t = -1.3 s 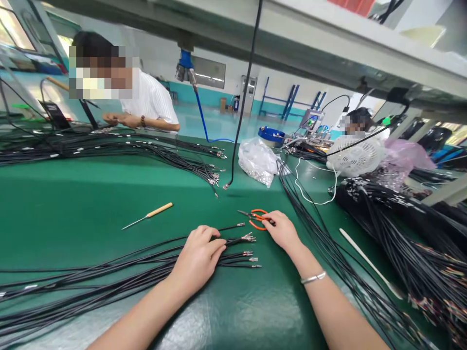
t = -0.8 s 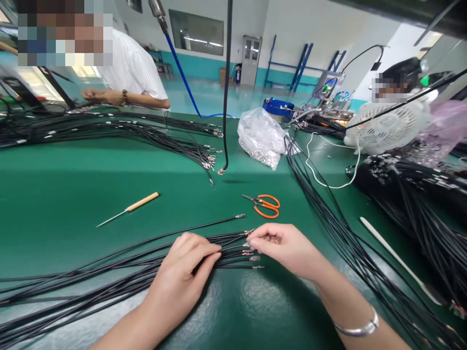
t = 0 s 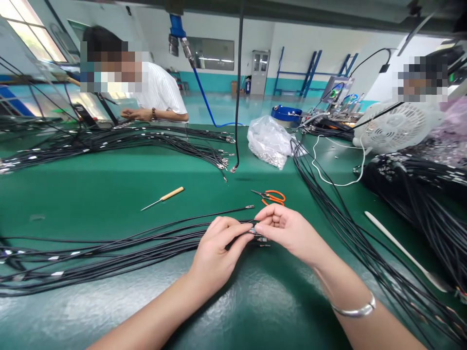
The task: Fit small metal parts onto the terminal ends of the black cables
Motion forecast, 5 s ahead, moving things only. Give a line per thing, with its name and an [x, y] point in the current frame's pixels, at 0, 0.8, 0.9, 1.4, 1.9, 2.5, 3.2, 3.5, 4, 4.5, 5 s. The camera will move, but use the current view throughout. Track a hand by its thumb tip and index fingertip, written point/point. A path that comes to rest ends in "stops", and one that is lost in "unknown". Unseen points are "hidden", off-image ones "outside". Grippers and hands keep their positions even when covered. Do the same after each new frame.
black cable with metal terminal: [135, 260] [155, 273] [140, 279] stops
black cable with metal terminal: hidden hidden [157, 256] [144, 264] [152, 276] hidden hidden hidden hidden hidden hidden
left hand: [249, 237]/[256, 229] [260, 271]/[269, 266] [256, 256]/[267, 249] [258, 251]/[267, 245] [259, 268]/[270, 265] [258, 251]/[266, 239] [255, 247]/[264, 242] [253, 241]/[260, 240] [260, 268]/[267, 268] [251, 244]/[257, 239] [249, 241]/[255, 238]
right hand: [256, 229]/[257, 221] [274, 249]/[272, 244] [272, 248]/[270, 247] [266, 245]/[269, 249] [275, 249]/[276, 248] [265, 245]/[268, 249] [265, 244]/[267, 244] [263, 237]/[264, 238] [271, 245]/[270, 242] [265, 241]/[270, 241] [264, 238]/[263, 233]

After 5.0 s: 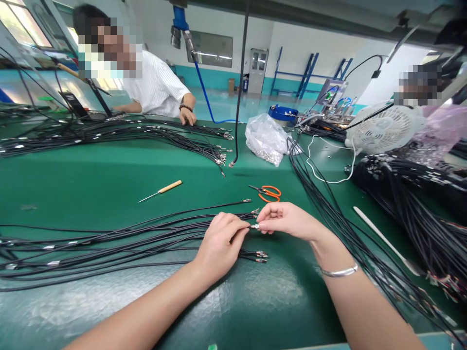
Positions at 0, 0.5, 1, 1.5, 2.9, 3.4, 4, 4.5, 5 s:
black cable with metal terminal: hidden hidden hidden hidden [130, 246] [137, 242] [142, 249] hidden hidden
left hand: [246, 231]/[252, 227] [251, 234]/[258, 230] [247, 227]/[251, 227] [247, 232]/[254, 231] [245, 227]/[251, 226] [243, 228]/[253, 223] [246, 244]/[249, 247] [245, 228]/[252, 222] [246, 228]/[252, 223]
right hand: [261, 227]/[260, 224] [260, 230]/[259, 222] [258, 226]/[258, 230] [258, 230]/[260, 233] [257, 225]/[258, 224] [255, 223]/[255, 227] [262, 232]/[265, 233] [256, 226]/[255, 226] [256, 224]/[256, 228]

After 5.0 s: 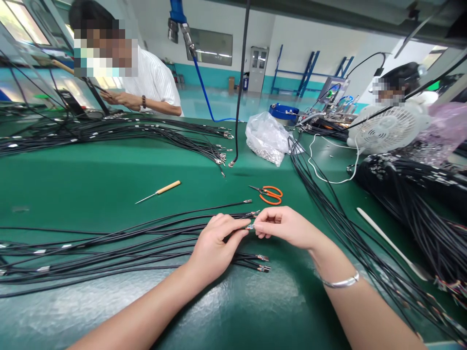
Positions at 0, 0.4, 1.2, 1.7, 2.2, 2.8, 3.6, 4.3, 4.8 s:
black cable with metal terminal: hidden hidden [133, 240] [135, 242] [140, 241] [140, 249] hidden hidden hidden
black cable with metal terminal: hidden hidden hidden hidden hidden hidden [132, 242] [148, 233] [136, 235]
left hand: [247, 231]/[253, 226] [245, 229]/[252, 226] [244, 228]/[253, 217] [246, 235]/[255, 229] [247, 234]/[255, 232] [250, 252]/[256, 255] [251, 223]/[258, 216] [250, 223]/[256, 222] [248, 223]/[252, 223]
right hand: [257, 228]/[257, 231] [258, 226]/[254, 229] [261, 217]/[258, 217] [259, 231]/[260, 234] [260, 231]/[259, 233] [267, 229]/[270, 233] [263, 220]/[265, 221] [260, 227]/[262, 216] [256, 221]/[255, 214]

